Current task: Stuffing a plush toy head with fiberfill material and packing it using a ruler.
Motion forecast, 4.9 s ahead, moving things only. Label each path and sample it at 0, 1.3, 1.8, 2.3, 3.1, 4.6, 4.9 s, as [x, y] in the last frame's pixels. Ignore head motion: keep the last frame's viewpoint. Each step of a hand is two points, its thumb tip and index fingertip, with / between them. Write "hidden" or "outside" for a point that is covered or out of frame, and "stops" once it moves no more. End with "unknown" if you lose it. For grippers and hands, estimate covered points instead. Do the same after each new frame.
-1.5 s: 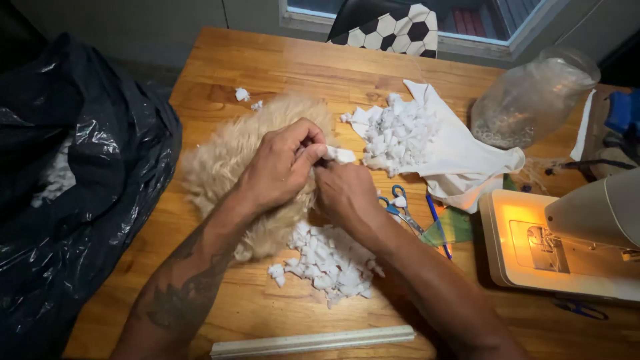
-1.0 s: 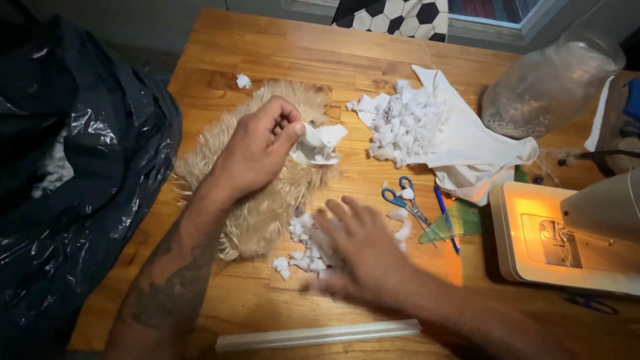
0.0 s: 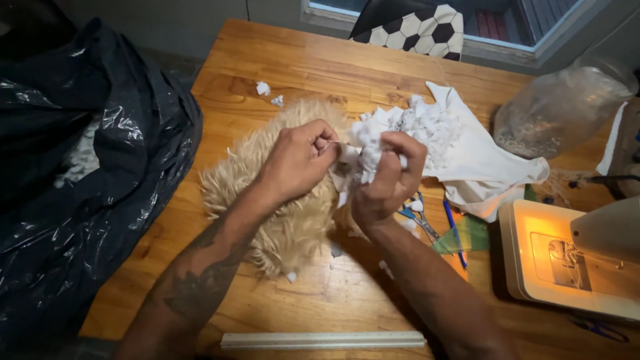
beige furry plush toy head: [275, 188] [270, 156] [279, 166] [277, 167] [269, 166] [274, 170] [274, 169]
handful of white stuffing scraps: [372, 148] [345, 158] [341, 174] [332, 167] [330, 169] [317, 161] hidden
left hand: [333, 148]/[335, 146] [346, 146]/[338, 137] [344, 140]/[338, 141] [335, 128]/[330, 131] [329, 128]/[329, 131] [318, 117]/[322, 124] [322, 119]/[327, 126]
right hand: [388, 149]/[385, 132] [345, 161]/[358, 147] [340, 162]/[340, 154] [340, 167]/[342, 156] [354, 154]/[363, 152] [322, 166]/[316, 149] [311, 172]/[307, 154]

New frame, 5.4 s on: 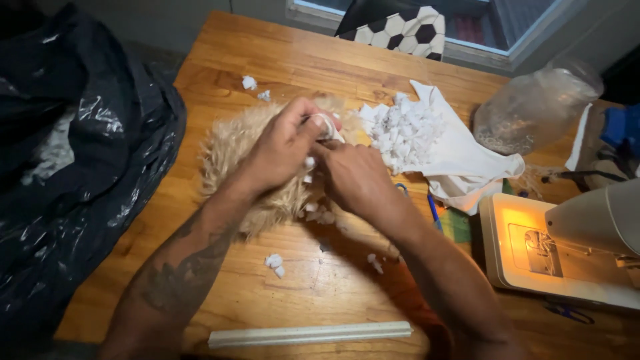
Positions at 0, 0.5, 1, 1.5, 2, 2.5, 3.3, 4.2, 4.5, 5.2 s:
beige furry plush toy head: [265, 165] [266, 169] [264, 185] [276, 168] [283, 166] [280, 162] [267, 158] [283, 161] [289, 159] [271, 156]
left hand: [324, 122]/[326, 127] [325, 122]/[327, 127] [325, 121]/[325, 125] [320, 190]/[342, 152] [315, 188]/[321, 154] [300, 188]/[312, 161] [285, 176]/[304, 164] [296, 165]/[299, 161] [301, 180]/[308, 168] [303, 179]/[297, 179]
right hand: [331, 178]/[313, 156] [318, 190]/[322, 175] [318, 196]/[300, 175] [315, 179]/[317, 173] [323, 180]/[324, 172] [320, 190]/[322, 181] [342, 159]/[353, 142] [343, 183]/[343, 185] [345, 181]/[346, 180] [326, 190]/[313, 176]

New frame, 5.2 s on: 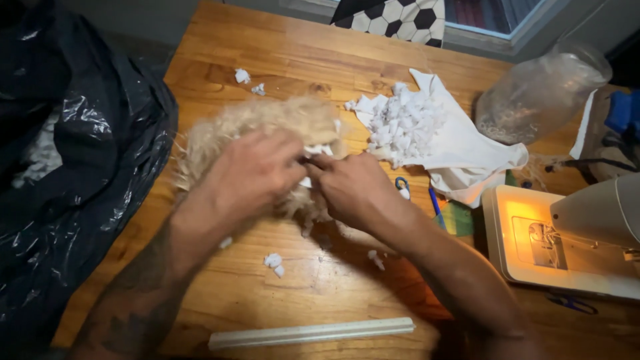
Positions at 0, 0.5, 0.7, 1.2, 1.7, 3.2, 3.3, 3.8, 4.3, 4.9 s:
beige furry plush toy head: [265, 155] [259, 149] [258, 147] [264, 149] [261, 160] [268, 152] [271, 148] [273, 155] [273, 159] [280, 160]
handful of white stuffing scraps: [405, 125] [394, 124] [395, 125] [375, 127] [317, 159] [336, 153] [332, 150] [336, 161] [330, 187] [339, 186]
left hand: [299, 180]/[293, 180] [286, 166]/[287, 168] [285, 161]/[285, 164] [301, 167]/[300, 170] [298, 165]/[292, 173] [312, 178]/[308, 185] [306, 176]/[300, 185] [311, 181]/[316, 153] [309, 185]/[314, 183] [312, 181]/[299, 190]
right hand: [323, 189]/[310, 174] [375, 134]/[388, 112] [390, 125]/[400, 109] [387, 125]/[407, 114] [307, 209]/[314, 159] [340, 175]/[337, 175] [353, 183]/[345, 186] [323, 184]/[321, 139] [327, 172]/[344, 182] [365, 197]/[318, 173]

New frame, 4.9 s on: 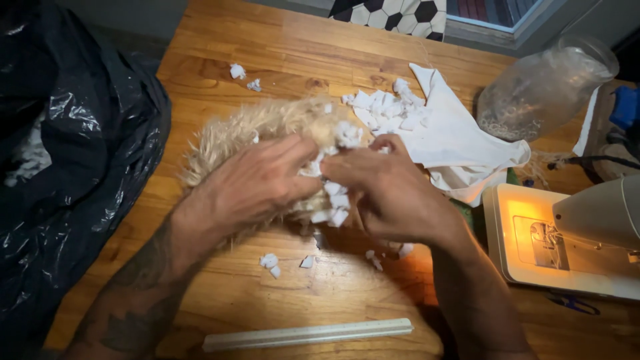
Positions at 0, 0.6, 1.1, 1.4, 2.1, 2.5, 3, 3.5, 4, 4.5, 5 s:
beige furry plush toy head: [275, 158] [277, 156] [277, 161] [278, 160] [282, 160] [285, 161] [282, 163] [292, 151] [287, 149] [265, 147] [261, 158]
handful of white stuffing scraps: [335, 185] [325, 186] [326, 191] [326, 197] [327, 194] [329, 196] [334, 189] [321, 180] [301, 181] hidden hidden
left hand: [308, 179]/[295, 189] [296, 192]/[298, 188] [293, 178]/[291, 189] [306, 185]/[305, 192] [302, 184]/[309, 183] [298, 181]/[310, 178] [300, 170]/[309, 171] [304, 168]/[311, 164] [279, 169]/[285, 135] [269, 147]/[271, 123] [266, 148]/[264, 127]
right hand: [363, 195]/[314, 172] [339, 200]/[325, 192] [331, 168]/[333, 155] [340, 186]/[338, 186] [337, 157]/[354, 168] [350, 154]/[353, 156] [353, 140]/[358, 154] [361, 144]/[363, 162] [329, 168]/[333, 174] [290, 193]/[292, 167] [313, 196]/[301, 166]

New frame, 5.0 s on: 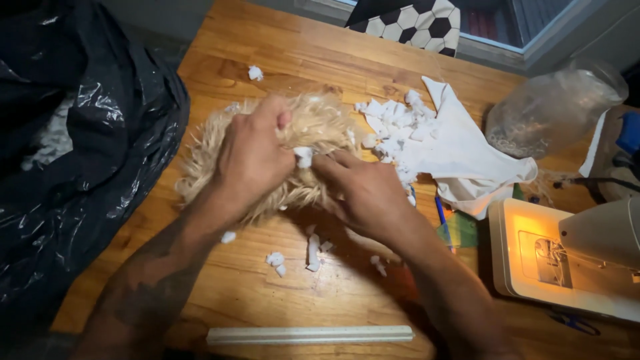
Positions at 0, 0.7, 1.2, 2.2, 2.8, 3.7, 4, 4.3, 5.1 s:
beige furry plush toy head: [278, 155] [280, 162] [276, 160] [278, 164] [290, 156] [292, 150] [291, 149] [296, 151] [294, 163]
handful of white stuffing scraps: hidden [310, 156] [311, 156] [306, 163] [325, 143] [338, 155] [333, 149] [344, 139] [334, 152]
left hand: [284, 145]/[284, 125] [293, 136]/[279, 128] [280, 129]/[268, 119] [294, 145]/[283, 137] [309, 142]/[307, 118] [314, 151]/[312, 157] [314, 158]/[313, 154] [320, 167]/[309, 155] [311, 125]/[311, 124]
right hand: [325, 196]/[316, 166] [313, 184]/[297, 174] [305, 199]/[307, 182] [336, 180]/[322, 164] [340, 166]/[343, 165] [348, 135]/[351, 135] [341, 119]/[349, 124] [361, 119]/[365, 128] [354, 145]/[357, 150]

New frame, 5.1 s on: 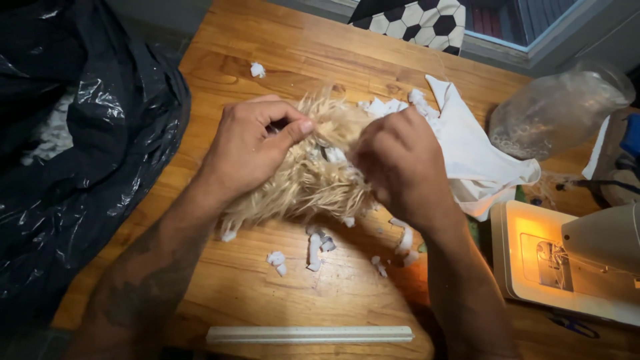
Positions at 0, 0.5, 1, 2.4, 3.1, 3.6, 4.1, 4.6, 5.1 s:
beige furry plush toy head: [295, 165] [294, 167] [292, 162] [295, 168] [296, 160] [296, 132] [297, 156] [282, 146] [286, 148]
left hand: [312, 127]/[312, 126] [314, 124]/[312, 135] [308, 118]/[307, 127] [318, 167]/[310, 133] [303, 124]/[308, 125] [309, 129]/[301, 128] [322, 161]/[316, 154] [303, 136]/[301, 137] [307, 137]/[300, 141]
right hand: [356, 147]/[358, 153] [332, 155]/[340, 135] [326, 156]/[327, 139] [354, 135]/[359, 141] [346, 181]/[367, 141] [359, 144]/[364, 135] [364, 141]/[356, 129] [348, 150]/[338, 142] [334, 160]/[335, 149]

